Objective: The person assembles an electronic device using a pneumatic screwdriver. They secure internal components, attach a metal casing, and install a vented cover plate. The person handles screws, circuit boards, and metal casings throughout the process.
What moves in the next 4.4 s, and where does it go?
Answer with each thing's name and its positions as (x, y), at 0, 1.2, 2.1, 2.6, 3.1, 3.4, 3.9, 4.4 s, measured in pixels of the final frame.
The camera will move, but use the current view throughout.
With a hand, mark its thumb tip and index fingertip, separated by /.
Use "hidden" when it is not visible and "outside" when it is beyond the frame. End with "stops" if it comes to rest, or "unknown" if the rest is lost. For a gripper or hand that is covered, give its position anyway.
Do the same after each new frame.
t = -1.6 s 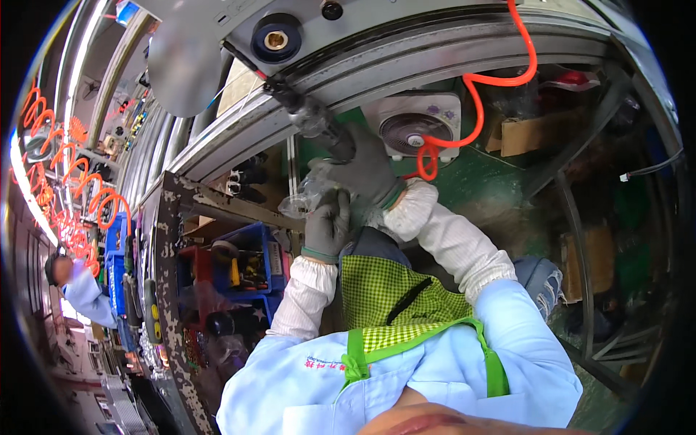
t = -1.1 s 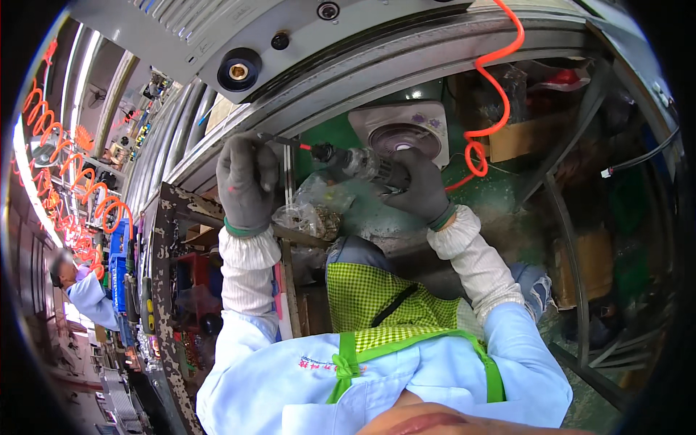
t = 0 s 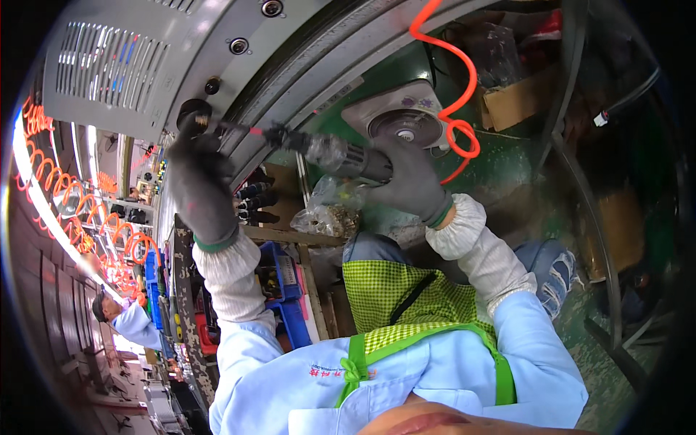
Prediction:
pneumatic screwdriver: (337, 156) (300, 118) (367, 149) hidden hidden hidden hidden hidden
left hand: (164, 153)/(182, 130) (159, 108)/(119, 108) (160, 127)/(153, 121) unknown
right hand: (359, 194)/(370, 150) (314, 164)/(328, 126) (398, 192)/(405, 140) unknown

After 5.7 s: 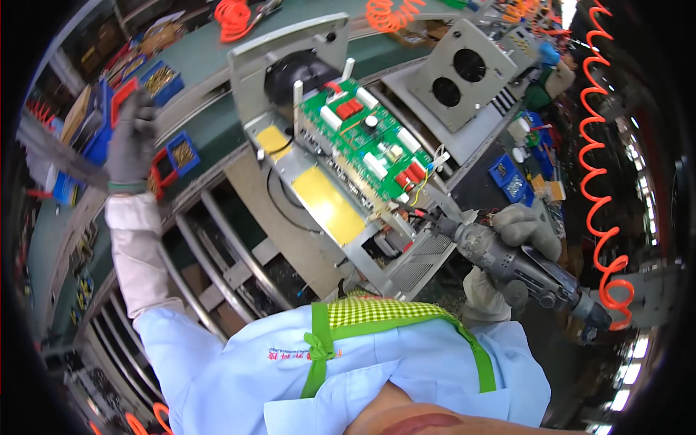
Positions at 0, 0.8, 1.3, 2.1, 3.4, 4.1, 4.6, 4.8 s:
pneumatic screwdriver: (511, 264) (547, 288) (561, 258) (522, 200) (515, 201) (512, 204) (508, 196) (523, 201)
left hand: (133, 100)/(144, 88) (416, 244)/(434, 249) (465, 225)/(470, 231) (451, 200)/(450, 221) (455, 197)/(449, 213) (451, 194)/(453, 214) (447, 203)/(441, 222) (432, 242)/(427, 235)
right hand: (511, 304)/(536, 227) (551, 310)/(566, 274) (565, 274)/(575, 239) (517, 198)/(516, 176) (507, 200)/(508, 178) (495, 203)/(499, 181) (495, 197)/(497, 177) (520, 199)/(518, 174)

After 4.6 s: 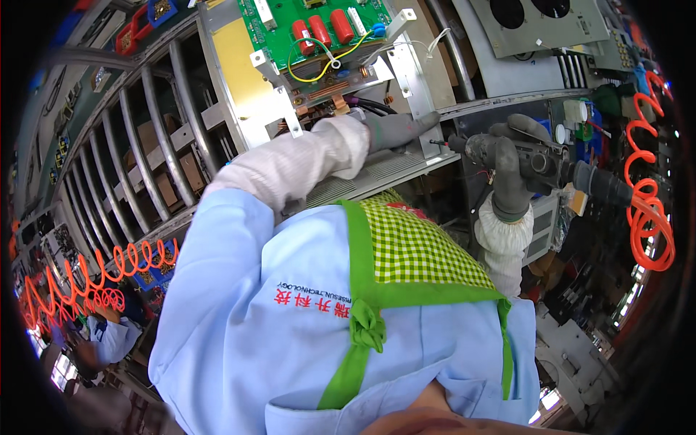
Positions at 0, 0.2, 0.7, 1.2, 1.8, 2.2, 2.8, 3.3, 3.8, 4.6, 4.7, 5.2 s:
pneumatic screwdriver: (522, 160) (542, 182) (517, 203) (467, 230) (420, 201) (423, 185) (406, 175) (390, 198) (524, 196) (472, 123) (467, 119) (455, 121)
metal chassis with green circuit board: (332, 65) (332, 65) (332, 65) (332, 65) (332, 65) (332, 65) (332, 65) (332, 65) (332, 65) (392, 64) (391, 61) (367, 37)
left hand: (435, 121)/(420, 144) (379, 161)/(380, 149) (264, 177)/(281, 162) (241, 173)/(268, 171) (239, 159)/(262, 155) (317, 201)/(295, 144) (313, 203)/(301, 145) (316, 202)/(301, 144) (314, 197)/(299, 146) (316, 185)/(281, 151) (316, 188)/(279, 151) (292, 193)/(247, 155)
right hand: (500, 146)/(520, 119) (538, 177)/(558, 135) (553, 285)/(572, 212) (481, 334)/(494, 253) (422, 277)/(399, 156) (378, 218)/(390, 129) (369, 197)/(373, 129) (333, 193)/(323, 157) (508, 227)/(522, 115) (457, 129)/(464, 123) (451, 126)/(458, 120) (443, 131)/(438, 130)

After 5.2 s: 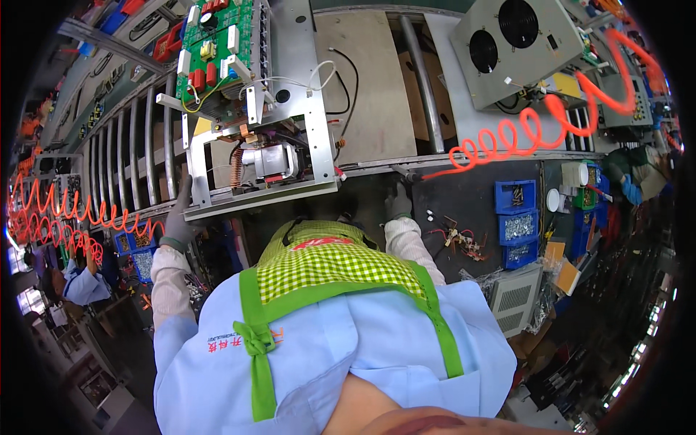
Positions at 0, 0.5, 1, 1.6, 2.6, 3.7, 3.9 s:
pneumatic screwdriver: (405, 176) (354, 179) stops
metal chassis with green circuit board: (245, 98) (229, 85) (272, 56) (281, 35) (259, 34) (273, 22) (273, 23)
beige pallet board: (348, 92) (348, 92) (348, 92) (348, 92) (320, 145) (323, 150) (317, 157)
left hand: (204, 214)/(180, 180) (194, 179)/(207, 185) (302, 156)/(305, 156) (162, 18)/(163, 18) (119, 77)/(143, 57) (110, 72)/(133, 70) (121, 57)/(144, 57)
right hand: (392, 187)/(391, 186) (309, 182)/(307, 161) (423, 44)/(429, 39) (362, 118)/(400, 97) (364, 146)/(389, 150) (360, 139)/(374, 134) (360, 148)/(377, 139)

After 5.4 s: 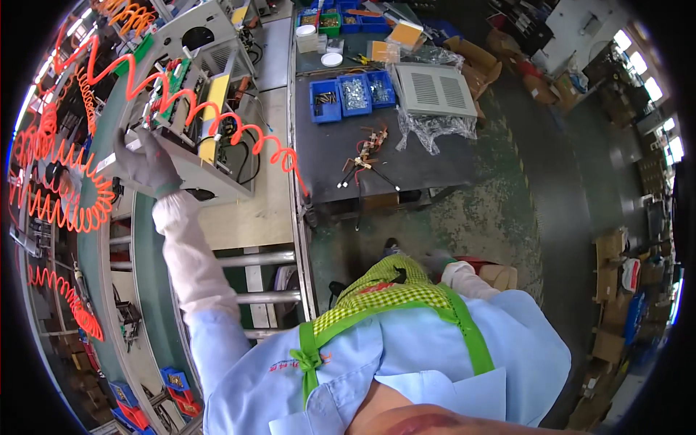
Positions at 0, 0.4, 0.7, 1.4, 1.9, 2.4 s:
left hand: (144, 128)/(123, 132) (402, 130)/(398, 124) (400, 122)/(393, 121) (403, 107)/(388, 109) (410, 100)/(393, 107) (414, 88)/(410, 98)
right hand: (421, 259)/(422, 257) (466, 250)/(467, 248) (488, 205)/(488, 201) (470, 110)/(467, 111) (452, 85)/(448, 89) (456, 78)/(450, 84)

